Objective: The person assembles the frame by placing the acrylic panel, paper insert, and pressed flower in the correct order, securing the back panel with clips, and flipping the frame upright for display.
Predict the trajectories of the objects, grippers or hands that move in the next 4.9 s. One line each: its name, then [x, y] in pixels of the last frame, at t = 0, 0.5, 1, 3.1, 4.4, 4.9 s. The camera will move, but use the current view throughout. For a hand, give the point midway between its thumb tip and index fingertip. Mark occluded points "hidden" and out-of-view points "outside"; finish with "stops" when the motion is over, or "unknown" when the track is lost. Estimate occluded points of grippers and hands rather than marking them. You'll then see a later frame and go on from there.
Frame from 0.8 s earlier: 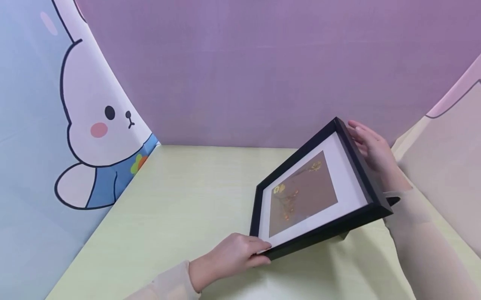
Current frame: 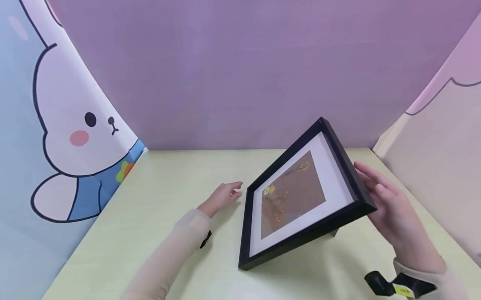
black picture frame with pressed flowers: [295, 195] [295, 194] [295, 194] [291, 186] stops
left hand: [241, 188] [249, 185] [252, 184] [233, 199] stops
right hand: [364, 172] [363, 183] [365, 186] unknown

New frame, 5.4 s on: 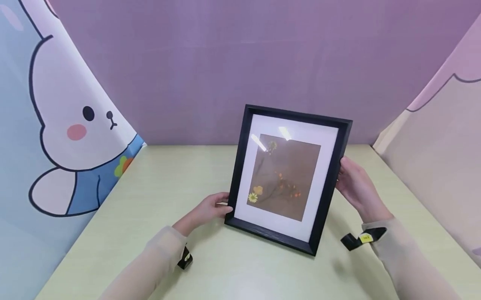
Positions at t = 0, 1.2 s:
left hand: [231, 202] [230, 213]
right hand: [336, 160] [322, 148]

